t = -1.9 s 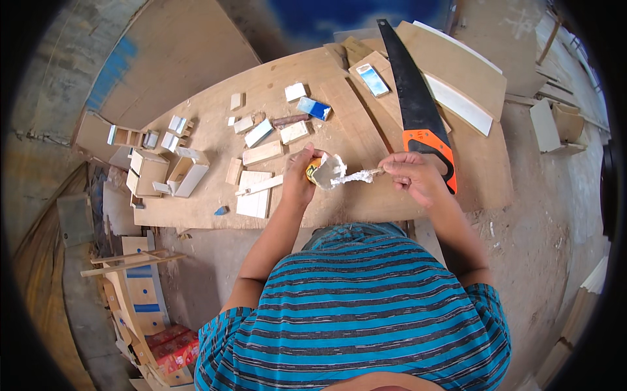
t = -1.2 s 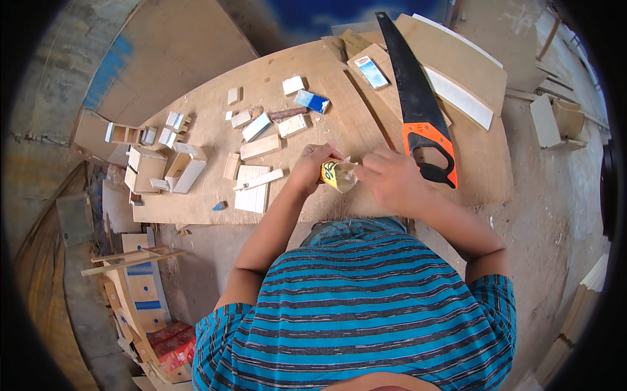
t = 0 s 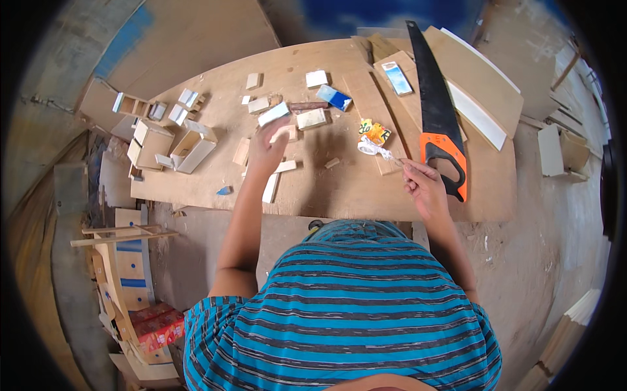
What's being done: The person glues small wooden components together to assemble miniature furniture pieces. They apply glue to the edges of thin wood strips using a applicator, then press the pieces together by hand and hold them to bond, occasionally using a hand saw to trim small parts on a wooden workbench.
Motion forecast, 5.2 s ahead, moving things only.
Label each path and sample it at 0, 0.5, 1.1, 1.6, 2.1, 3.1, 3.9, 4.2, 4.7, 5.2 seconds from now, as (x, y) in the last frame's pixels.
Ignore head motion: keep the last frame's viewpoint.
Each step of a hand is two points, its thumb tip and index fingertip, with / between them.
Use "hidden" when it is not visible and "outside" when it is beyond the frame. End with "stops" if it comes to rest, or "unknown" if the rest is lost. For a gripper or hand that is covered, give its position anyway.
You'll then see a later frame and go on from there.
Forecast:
glue applicator stick: (386, 154) (330, 169) (303, 169) (304, 179) (299, 177) (320, 179) (324, 172) (315, 184) (391, 117) (380, 121)
long thin wood strip with end tab: (276, 168) (284, 167) (259, 177) (263, 182) (265, 178) (265, 180) (251, 181) (263, 186) (276, 183) (280, 179)
left hand: (288, 135)/(289, 120) (284, 175)/(285, 162) (276, 181)/(276, 168) (276, 185)/(277, 172) (283, 184)/(283, 172) (281, 183)/(280, 170) (275, 185)/(272, 171) (278, 186)/(280, 173) (286, 186)/(288, 173) (288, 184)/(289, 171)
right hand: (407, 166)/(399, 160) (356, 173)/(350, 165) (331, 175)/(326, 166) (345, 181)/(336, 172) (332, 184)/(324, 177) (353, 180)/(349, 177) (363, 181)/(357, 172) (350, 177)/(344, 176) (422, 112)/(420, 109) (366, 135)/(363, 132)

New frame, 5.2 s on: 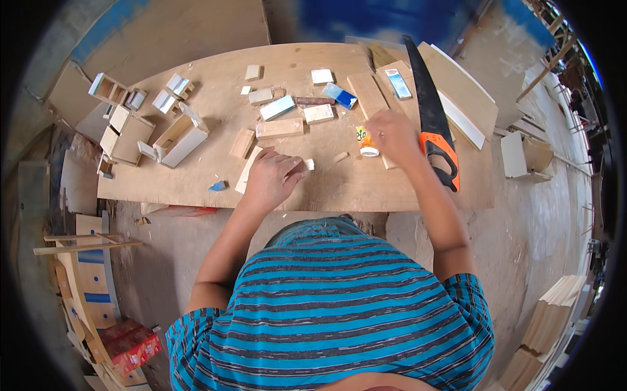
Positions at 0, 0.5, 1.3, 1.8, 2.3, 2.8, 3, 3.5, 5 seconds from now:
long thin wood strip with end tab: (306, 165) (297, 167) (244, 173) (244, 172) (246, 172) (255, 171) (255, 170) (254, 172) (273, 158)
tiny wooden peg: (341, 156) (337, 159) (308, 163) (304, 168) (306, 168) (312, 171) (313, 172) (314, 176) (305, 171)
left hand: (299, 175)/(300, 162) (295, 178)/(293, 164) (293, 175)/(293, 163) (294, 177)/(293, 165) (295, 177)/(294, 169) (300, 179)/(297, 176) (299, 180)/(297, 177) (300, 182)/(298, 179) (282, 163)/(285, 166)
right hand: (373, 131)/(369, 129) (340, 162)/(342, 156) (319, 168)/(314, 160) (316, 173)/(312, 167) (317, 182)/(309, 164) (318, 180)/(312, 165) (318, 182)/(313, 167) (317, 181)/(314, 168) (308, 184)/(306, 166)

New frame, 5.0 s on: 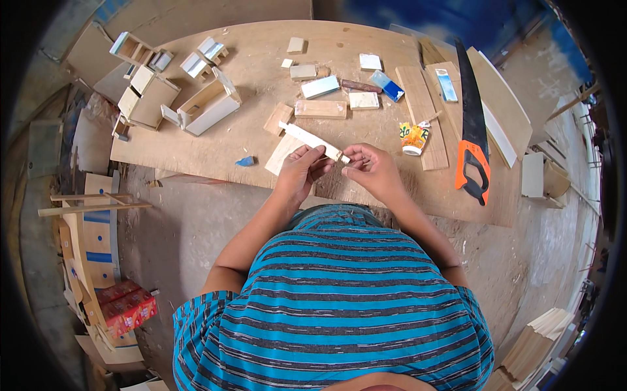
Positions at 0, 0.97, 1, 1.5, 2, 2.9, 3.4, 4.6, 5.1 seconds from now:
tiny wooden peg: (345, 159) (345, 158) (345, 158) (343, 156) (346, 160) (353, 155) (350, 155) (353, 159) (359, 159)
left hand: (320, 147)/(322, 151) (319, 143)/(321, 146) (319, 143)/(321, 145) (319, 142)/(321, 144) (320, 147)/(322, 148) (318, 148)/(319, 149) (321, 151)/(323, 150) (327, 150)/(327, 146) (332, 157)/(333, 148)
right hand: (344, 173)/(344, 154) (347, 165)/(346, 155) (347, 165)/(347, 155) (349, 165)/(351, 153) (348, 165)/(351, 158) (362, 153)/(354, 149) (357, 153)/(351, 152) (354, 157)/(348, 153) (345, 168)/(351, 156)

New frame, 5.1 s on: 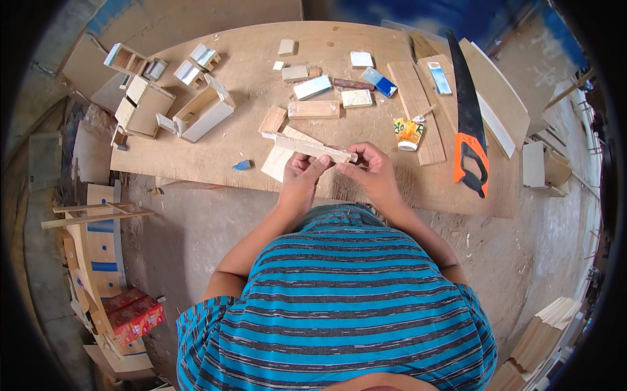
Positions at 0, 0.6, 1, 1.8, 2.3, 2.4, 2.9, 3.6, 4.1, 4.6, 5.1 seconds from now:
tiny wooden peg: (354, 157) (349, 156) (345, 154) (345, 158) (347, 163) (347, 163) (350, 165) (350, 170) (354, 162) (349, 164) (355, 165)
left hand: (326, 156)/(327, 148) (328, 163)/(329, 153) (324, 162)/(323, 151) (329, 163)/(322, 144) (331, 168)/(325, 150) (331, 168)/(325, 150) (329, 168)/(323, 151) (321, 162)/(317, 145) (326, 161)/(321, 147) unknown
right hand: (340, 167)/(345, 155) (342, 172)/(345, 151) (359, 156)/(348, 152) (355, 159)/(350, 153) (356, 164)/(355, 162) (356, 164)/(355, 162) (359, 166)/(359, 166) (357, 175)/(357, 175) (359, 168)/(358, 156) (358, 171)/(356, 164) (353, 181)/(354, 157)

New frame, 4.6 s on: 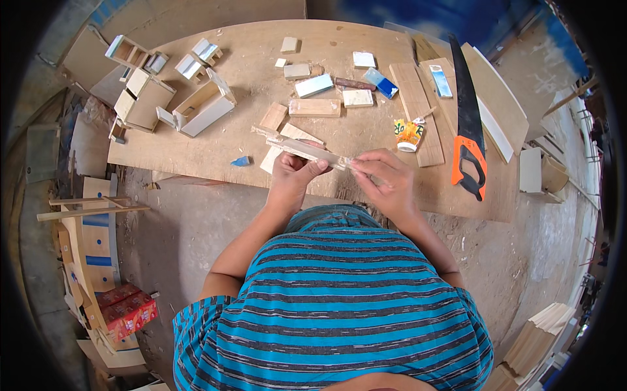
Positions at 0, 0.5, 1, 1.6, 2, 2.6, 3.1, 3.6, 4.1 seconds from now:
long thin wood strip with end tab: (309, 150) (309, 150) (311, 153) (312, 153) (309, 142) (300, 142) (289, 143) (312, 151) (324, 154)
tiny wooden peg: (350, 163) (355, 164) (355, 163) (352, 161) (340, 161) (340, 143) (325, 150) (343, 161) (350, 162)
right hand: (358, 170)/(356, 163) (352, 180)/(354, 156) (354, 172)/(356, 156) (350, 177)/(353, 147) (340, 168)/(342, 156) (334, 161)/(333, 136) (359, 163)/(363, 135) (333, 166)/(329, 137) (343, 166)/(341, 135)

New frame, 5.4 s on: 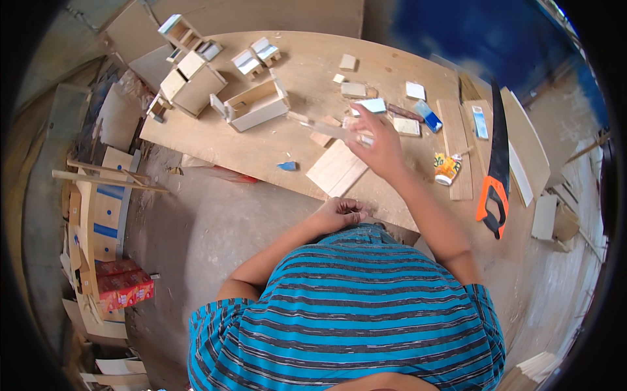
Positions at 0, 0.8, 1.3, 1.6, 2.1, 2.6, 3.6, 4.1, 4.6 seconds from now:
long thin wood strip with end tab: (331, 130) (242, 87) (245, 88) (246, 87) (228, 91) (233, 123) (242, 86) stops
tiny wooden peg: (366, 141) (269, 75) (272, 75) (274, 74) hidden hidden (273, 72) stops
left hand: (363, 217)/(368, 211) (280, 221)/(284, 215) (275, 221)/(279, 216) (275, 222)/(279, 216) (253, 184)/(256, 174) (239, 131)/(250, 129) (242, 86)/(250, 87) stops
right hand: (351, 143)/(354, 105) (264, 83)/(246, 56) (266, 85)/(250, 53) (266, 85)/(253, 52) (250, 90)/(248, 53) (250, 125)/(256, 104) (378, 148)/(374, 140) (383, 145)/(379, 138) (384, 145)/(379, 138)

